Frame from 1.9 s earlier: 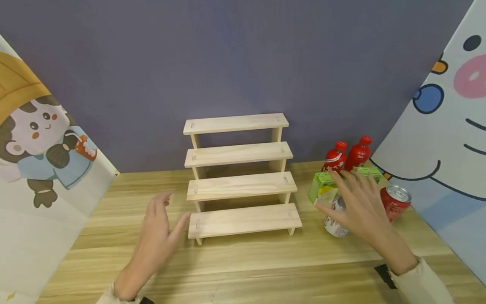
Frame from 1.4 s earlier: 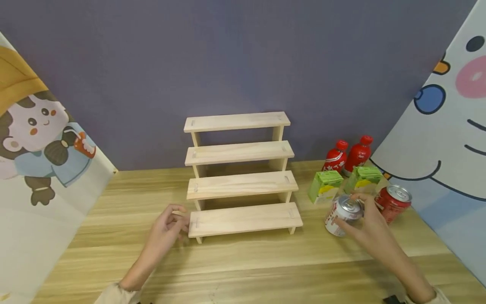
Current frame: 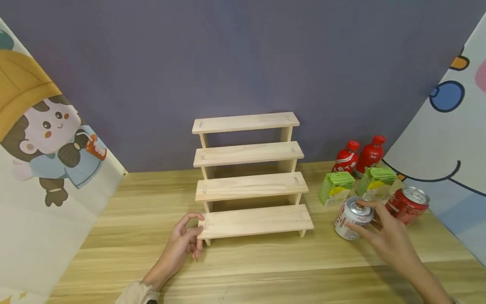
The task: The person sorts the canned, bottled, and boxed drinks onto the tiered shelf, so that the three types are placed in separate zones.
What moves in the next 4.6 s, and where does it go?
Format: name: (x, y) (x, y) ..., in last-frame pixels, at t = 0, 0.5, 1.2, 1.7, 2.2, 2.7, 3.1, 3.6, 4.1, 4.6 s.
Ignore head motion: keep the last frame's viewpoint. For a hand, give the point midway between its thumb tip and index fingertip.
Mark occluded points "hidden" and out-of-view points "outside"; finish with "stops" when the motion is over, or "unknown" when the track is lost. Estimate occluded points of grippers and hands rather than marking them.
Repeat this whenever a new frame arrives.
white and silver soda can: (353, 219) (341, 209) (330, 186) (323, 175) (315, 162) (295, 149) (281, 133) (253, 114) (223, 104) (214, 104)
right hand: (358, 218) (348, 210) (340, 189) (333, 177) (325, 162) (303, 147) (283, 129) (254, 106) (221, 92) (211, 89)

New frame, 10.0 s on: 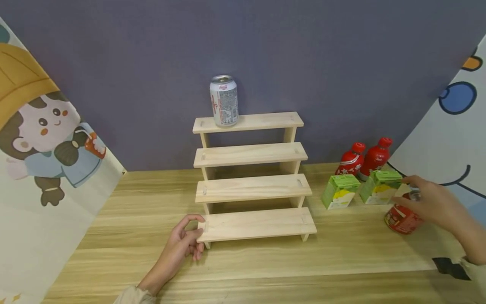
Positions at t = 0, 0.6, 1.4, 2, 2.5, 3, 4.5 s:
red soda can: (406, 215) (412, 213) (407, 210) (398, 198) (383, 197) (371, 190) (314, 131)
right hand: (403, 191) (414, 204) (412, 204) (407, 188) (391, 190) (378, 188) (319, 122)

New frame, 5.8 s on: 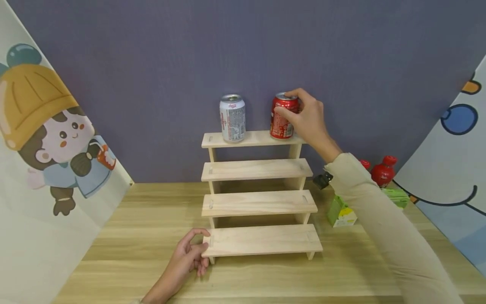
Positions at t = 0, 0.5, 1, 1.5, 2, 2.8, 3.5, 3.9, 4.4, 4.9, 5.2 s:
green and yellow juice box: (342, 214) (342, 214) (342, 214) (342, 214) (342, 214) (342, 214) (342, 214) (347, 211) (347, 214) (336, 205) (334, 203)
right hand: (282, 101) (283, 103) (286, 106) (295, 117) (307, 133) (342, 174) (348, 190) (353, 199) stops

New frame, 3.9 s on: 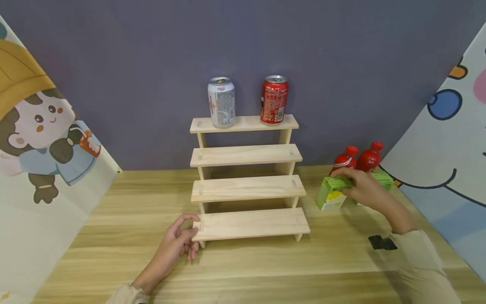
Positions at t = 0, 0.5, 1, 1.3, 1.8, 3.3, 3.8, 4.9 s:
green and yellow juice box: (333, 193) (333, 195) (327, 190) (326, 189) (325, 190) (320, 183) (320, 176) (296, 154)
right hand: (341, 185) (337, 185) (338, 185) (339, 187) (338, 187) (333, 178) (334, 173) (312, 154)

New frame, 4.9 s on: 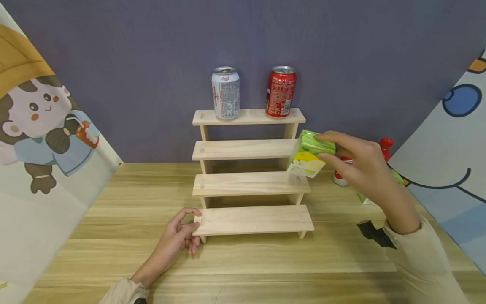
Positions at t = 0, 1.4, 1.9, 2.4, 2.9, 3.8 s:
green and yellow juice box: (311, 155) (226, 133) stops
right hand: (321, 152) (226, 126) (221, 121) (223, 118) (226, 117) (244, 133)

